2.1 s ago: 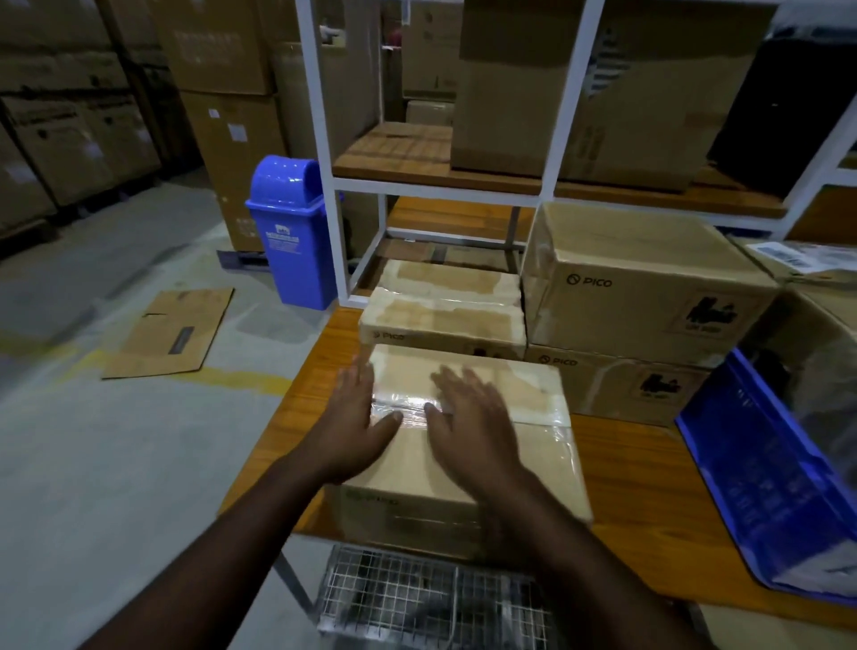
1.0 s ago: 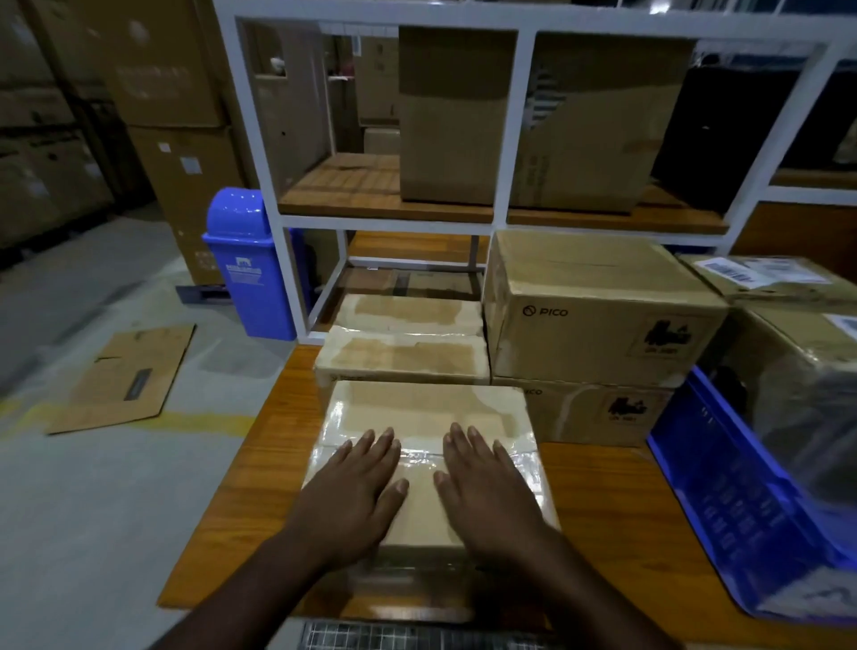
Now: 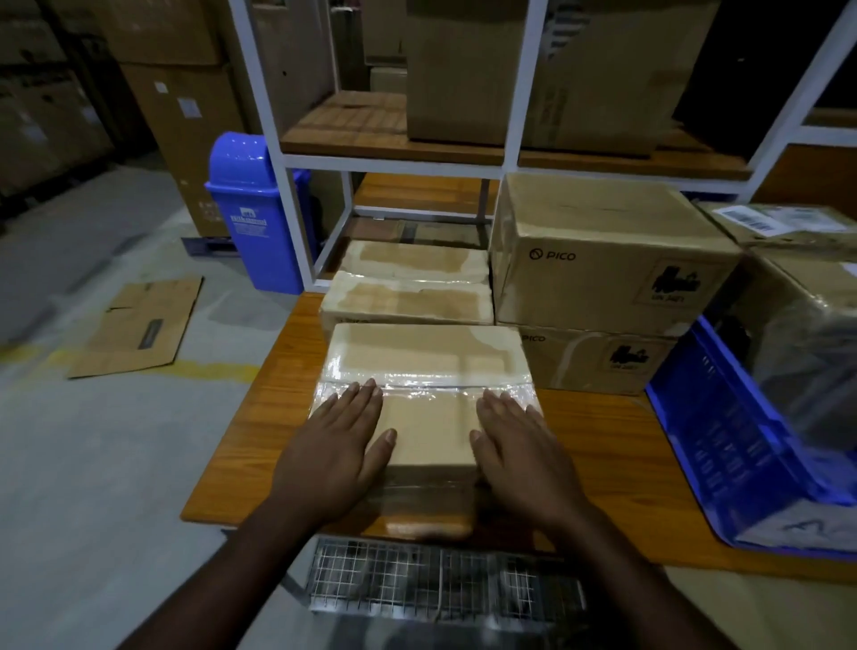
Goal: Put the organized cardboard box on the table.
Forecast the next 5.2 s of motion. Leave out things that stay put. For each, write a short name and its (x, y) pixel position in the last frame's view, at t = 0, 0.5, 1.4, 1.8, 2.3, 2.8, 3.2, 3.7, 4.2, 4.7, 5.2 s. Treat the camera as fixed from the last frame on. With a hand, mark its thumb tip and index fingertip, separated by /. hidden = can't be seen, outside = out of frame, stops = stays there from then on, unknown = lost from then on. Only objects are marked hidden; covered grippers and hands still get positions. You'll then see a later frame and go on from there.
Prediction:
taped cardboard box with peeled patches: (426, 418) (394, 399) (351, 432) (358, 423) (359, 420) (356, 414) (356, 411) (358, 418) (360, 428) (377, 422) (397, 409)
left hand: (388, 428)/(376, 384) (316, 413)/(310, 379) (318, 336)/(328, 297) (328, 322)/(324, 297) (332, 352)/(332, 317) (331, 362)/(336, 327) (342, 394)/(345, 348) (362, 490)/(341, 400) (335, 492)/(291, 439) (301, 290)/(280, 234) (354, 319)/(357, 282)
right hand: (473, 428)/(479, 388) (496, 361)/(468, 382) (363, 334)/(372, 297) (346, 322)/(354, 296) (341, 339)/(344, 306) (350, 357)/(347, 323) (361, 381)/(349, 347) (376, 433)/(362, 406) (422, 489)/(433, 415) (392, 326)/(354, 253) (376, 305)/(364, 278)

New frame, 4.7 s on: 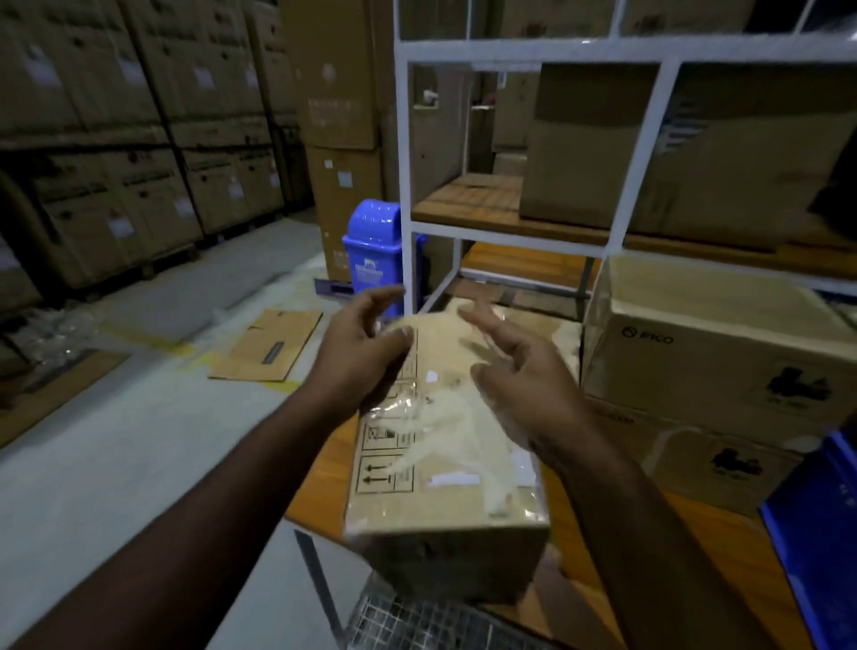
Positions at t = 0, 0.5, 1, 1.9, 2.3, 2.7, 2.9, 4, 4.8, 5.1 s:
taped cardboard box with peeled patches: (449, 453) (467, 450) (467, 447) (470, 443) (471, 443) (470, 445) (451, 446) (396, 469) stops
left hand: (408, 330)/(402, 284) (445, 362)/(453, 331) (446, 389)/(468, 362) (445, 469)/(456, 413) (441, 471)/(446, 446) (426, 485)/(394, 407) (400, 449)/(366, 378) (352, 375)/(349, 345) (365, 416)/(370, 386) (378, 543)/(378, 417)
right hand: (476, 372)/(456, 306) (466, 353)/(459, 329) (468, 389)/(458, 357) (474, 460)/(471, 418) (498, 469)/(496, 449) (515, 495)/(554, 436) (504, 472)/(533, 414) (381, 373)/(382, 349) (394, 407)/(388, 388) (403, 444)/(390, 413)

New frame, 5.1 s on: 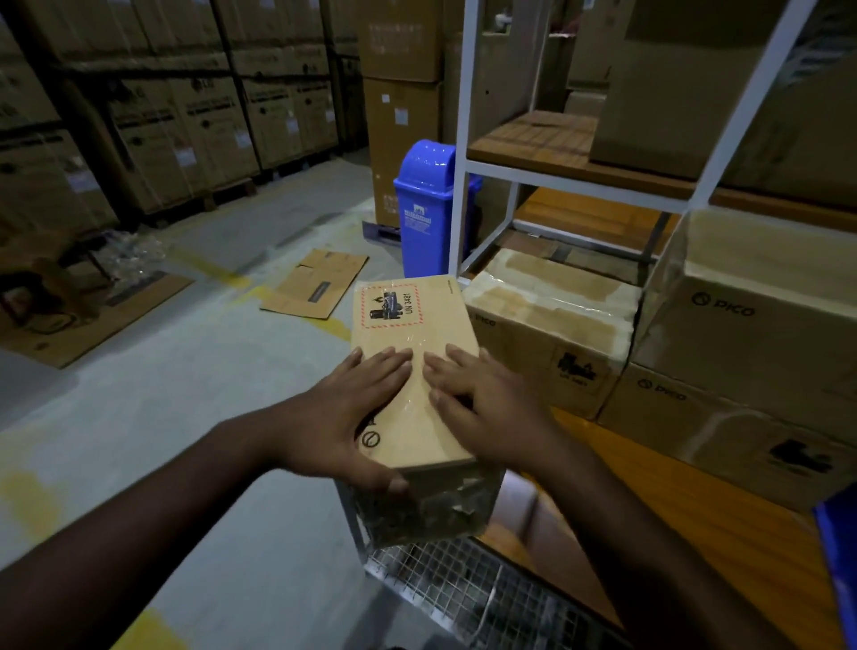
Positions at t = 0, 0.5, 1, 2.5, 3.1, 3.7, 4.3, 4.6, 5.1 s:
taped cardboard box with peeled patches: (422, 406) (430, 393) (437, 396) (447, 408) (462, 413) (480, 417) (547, 421) (504, 340) (541, 234)
left hand: (400, 478)/(411, 358) (420, 446)/(429, 381) (417, 442)/(415, 388) (410, 346)/(435, 321) (434, 434)/(451, 371) (455, 437)/(464, 404) (418, 430)/(418, 443) (365, 343)/(359, 329) (460, 189)/(456, 182)
right hand: (434, 388)/(424, 357) (444, 446)/(437, 389) (468, 434)/(494, 363) (446, 355)/(431, 334) (468, 406)/(451, 389) (511, 439)/(504, 425) (625, 498)/(646, 417) (627, 472)/(665, 407) (612, 308)/(647, 281)

